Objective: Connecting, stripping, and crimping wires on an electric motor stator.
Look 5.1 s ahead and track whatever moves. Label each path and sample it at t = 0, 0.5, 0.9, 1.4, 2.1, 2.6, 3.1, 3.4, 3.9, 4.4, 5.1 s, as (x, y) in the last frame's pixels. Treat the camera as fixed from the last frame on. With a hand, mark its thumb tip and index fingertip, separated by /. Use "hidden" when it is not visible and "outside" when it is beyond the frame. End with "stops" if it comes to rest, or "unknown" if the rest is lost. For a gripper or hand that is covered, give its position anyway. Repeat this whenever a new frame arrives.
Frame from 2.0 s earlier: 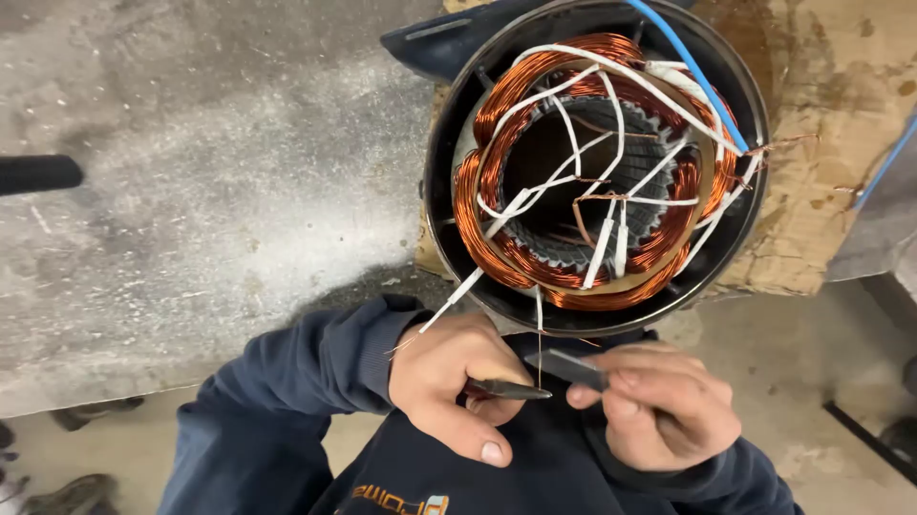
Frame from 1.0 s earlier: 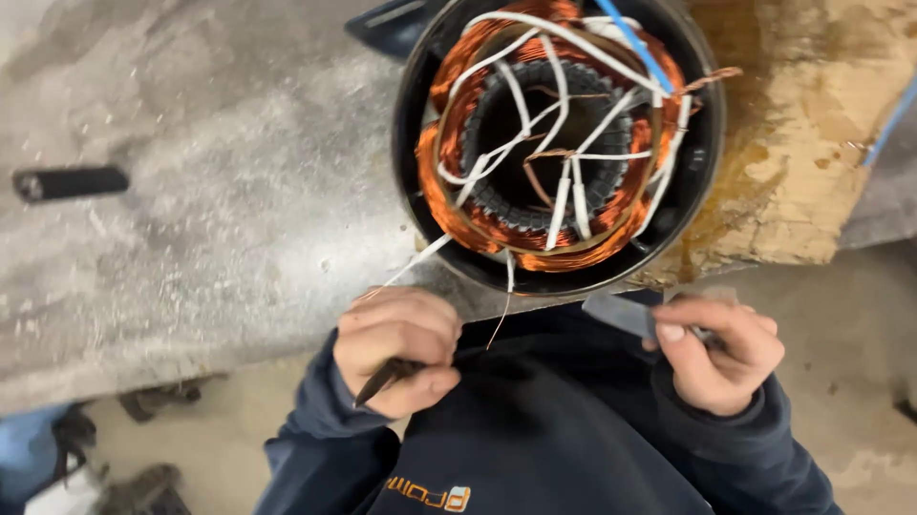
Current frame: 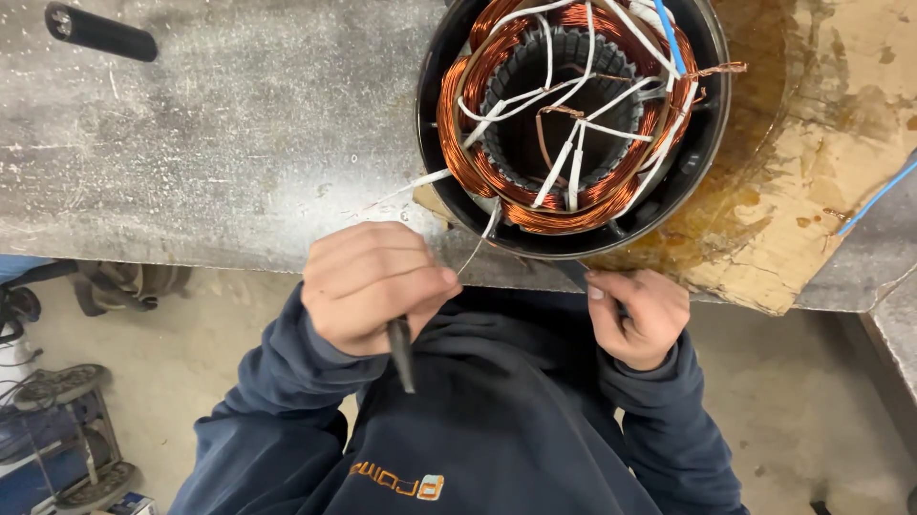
small red-handled needle-nose pliers: (400, 348) (433, 268) (422, 306) (438, 277) (367, 289) (397, 281) (395, 248) (392, 243) (378, 240) (380, 228) (349, 260)
flat metal scraper blade: (576, 275) (582, 270) (590, 269) (583, 268) (732, 247) (677, 244) stops
left hand: (458, 278)/(443, 271) (475, 251)/(475, 212) (475, 248)/(457, 236) (468, 266)/(471, 235) (410, 278)/(407, 269) (461, 293)/(448, 235) (427, 254)/(425, 225) (423, 244)/(424, 218) (422, 251)/(432, 232) (425, 228)/(423, 205) (388, 260)/(404, 236)
right hand: (599, 276)/(596, 274) (606, 271)/(608, 270) (617, 272)/(617, 266) (611, 270)/(613, 267) (757, 249)/(761, 241) (582, 287)/(596, 275) (475, 247)/(494, 234) (456, 258)/(467, 252) (558, 273)/(511, 293) (495, 241)/(493, 291) (485, 286)/(467, 318)

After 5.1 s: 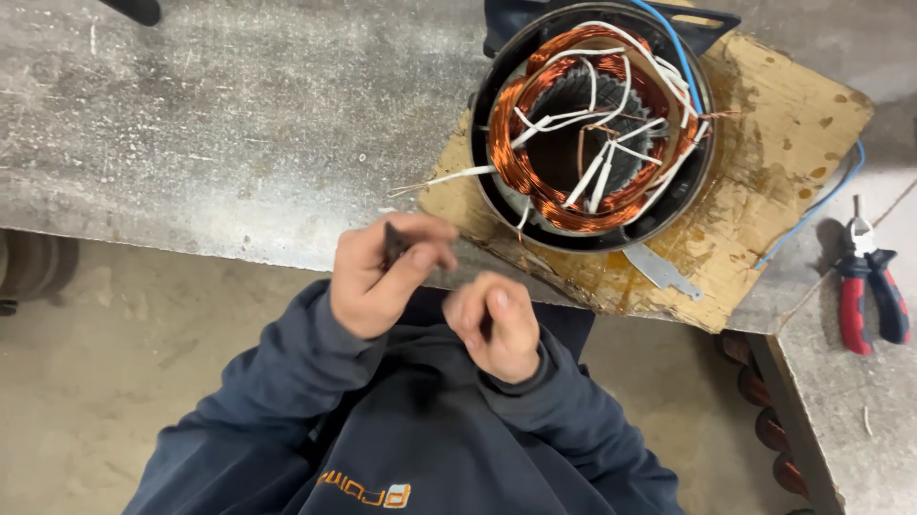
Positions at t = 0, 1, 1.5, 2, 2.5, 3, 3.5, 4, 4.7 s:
small red-handled needle-nose pliers: (393, 245) (500, 288) (502, 287) (499, 283) (504, 282) (505, 282) (506, 283) (472, 284) (461, 283)
flat metal scraper blade: (659, 269) (659, 269) (659, 269) (659, 269) (659, 269) (659, 269) (659, 269) (659, 269) (683, 270)
left hand: (430, 249)/(445, 232) (512, 305)/(525, 274) (516, 302)/(529, 278) (514, 300)/(523, 277) (515, 299)/(528, 275) (513, 299)/(525, 275) (512, 297)/(516, 280) (495, 313)/(469, 303) (464, 315)/(454, 287)
right hand: (506, 285)/(479, 316) (481, 317)/(479, 310) (480, 318)/(475, 309) (485, 319)/(478, 306) (485, 320)/(479, 309) (485, 320)/(479, 311) (484, 318)/(478, 309) (658, 300)/(681, 281) (684, 299)/(705, 293)

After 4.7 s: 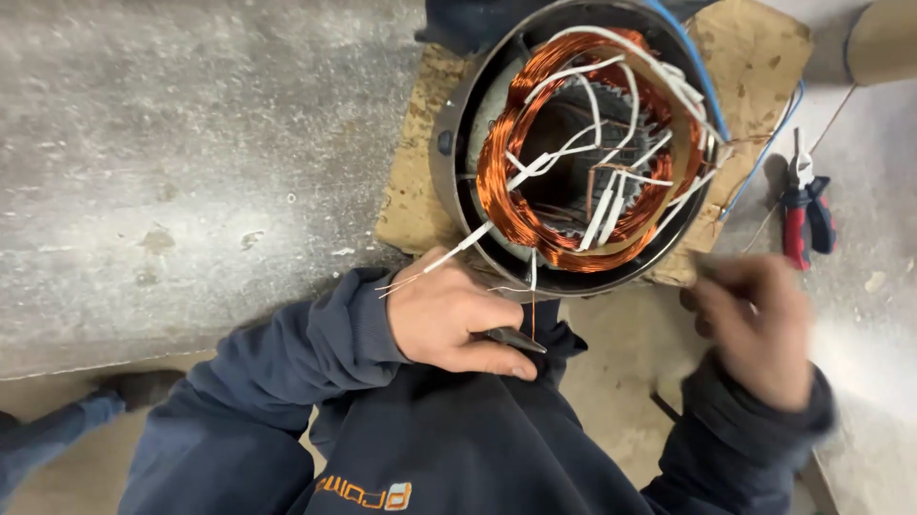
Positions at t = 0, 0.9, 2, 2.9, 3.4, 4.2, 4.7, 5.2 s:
flat metal scraper blade: (705, 266) (540, 335) (533, 310) (534, 301) (534, 297) (532, 338) (608, 328) (549, 330)
left hand: (524, 379)/(498, 340) (512, 388)/(483, 339) (523, 376)/(502, 336) (533, 368)/(534, 335) (534, 374)/(519, 340) (532, 361)/(512, 338) (536, 371)/(522, 351) (529, 369)/(526, 345)
right hand: (701, 287)/(718, 279) (566, 347)/(571, 326) (594, 341)/(554, 306) (600, 359)/(591, 333) (622, 350)/(588, 313) (617, 381)/(607, 362) (621, 351)/(645, 319) (556, 334)/(575, 302)

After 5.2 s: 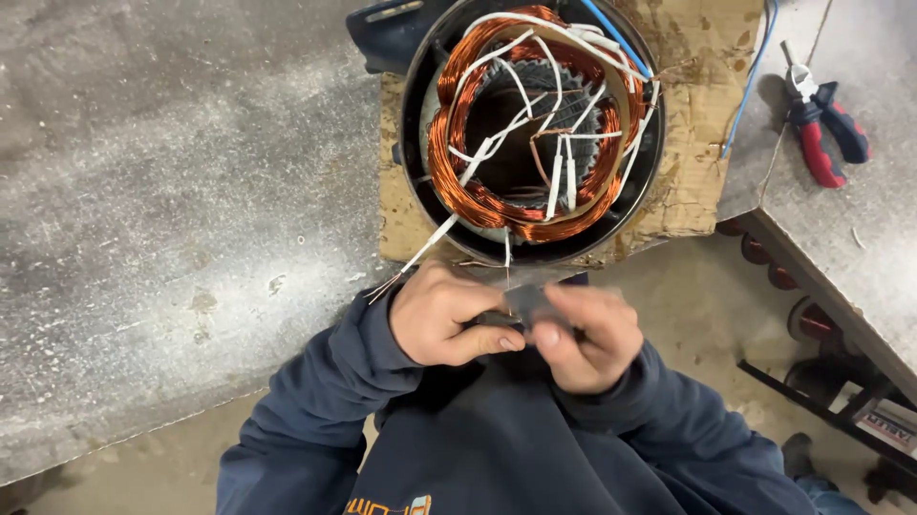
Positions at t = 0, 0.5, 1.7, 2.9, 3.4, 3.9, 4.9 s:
flat metal scraper blade: (533, 305) (522, 278) (544, 268) (539, 267) (523, 293) (527, 294) (528, 300)
left hand: (516, 348)/(513, 325) (515, 347)/(493, 327) (509, 346)/(489, 332) (514, 358)/(485, 330) (512, 366)/(486, 334) (512, 364)/(491, 330) (511, 364)/(499, 327)
right hand: (544, 307)/(552, 271) (539, 288)/(551, 257) (538, 300)/(557, 271) (548, 294)/(560, 286) (542, 303)/(555, 296) (546, 304)/(559, 297) (553, 289)/(574, 281)

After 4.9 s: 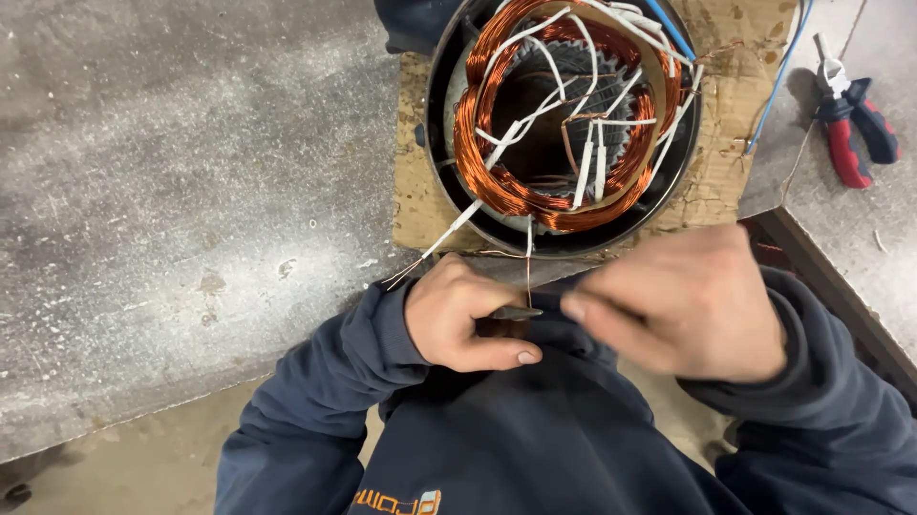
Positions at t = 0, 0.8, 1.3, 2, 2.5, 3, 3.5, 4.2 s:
small red-handled needle-nose pliers: (510, 313) (497, 313) (497, 317) (492, 318) (489, 319) (512, 309) stops
flat metal scraper blade: (550, 298) (527, 288) (533, 262) (521, 289) (511, 292) (669, 301) (546, 297) (548, 251)
left hand: (527, 363)/(516, 324) (511, 359)/(506, 353) (511, 363)/(502, 359) (502, 362)/(504, 353) (497, 364)/(500, 356) (533, 355)/(506, 335) (539, 357)/(493, 324) (534, 358)/(487, 322)
right hand: (577, 288)/(599, 281) (542, 300)/(544, 287) (552, 273)/(550, 266) (530, 302)/(530, 289) (527, 305)/(526, 290) (728, 309)/(662, 295) (602, 317)/(582, 293) (590, 270)/(589, 253)

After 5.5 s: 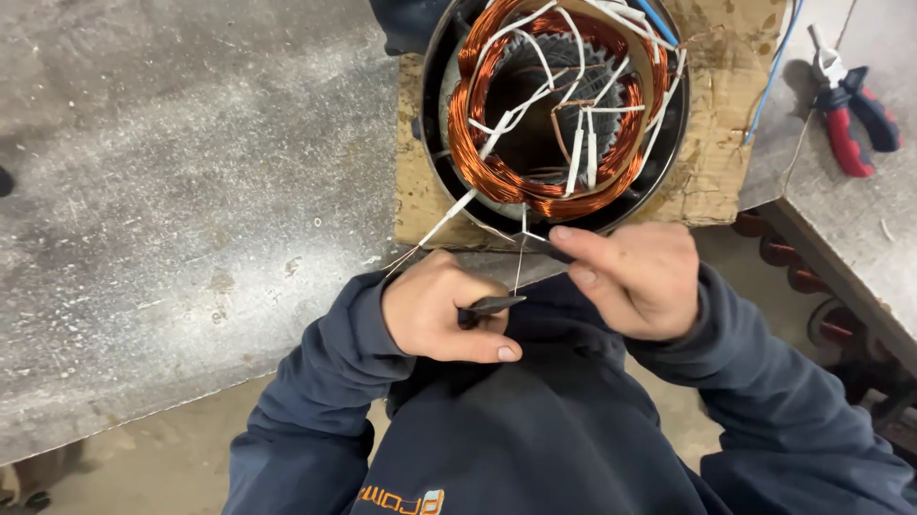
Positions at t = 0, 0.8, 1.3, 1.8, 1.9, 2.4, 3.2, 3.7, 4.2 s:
small red-handled needle-nose pliers: (487, 306) (471, 275) (502, 280) (500, 261) (497, 252) (347, 274) (307, 251) stops
flat metal scraper blade: (547, 248) (584, 272) (568, 264) (565, 264) (567, 264) (688, 161) (670, 146) (639, 149) (639, 149)
left hand: (508, 358)/(475, 337) (502, 286)/(500, 296) (533, 272)/(530, 287) (525, 253)/(543, 267) (526, 248)/(539, 269) (363, 275)/(344, 264) (555, 257)/(540, 199) (520, 234)/(496, 247) (402, 276)/(382, 279)
right hand: (575, 262)/(560, 236) (603, 285)/(605, 261) (587, 279)/(584, 255) (588, 278)/(585, 259) (587, 280)/(585, 260) (701, 182)/(705, 152) (662, 180)/(668, 167) (652, 193)/(661, 180) (654, 198)/(665, 186)

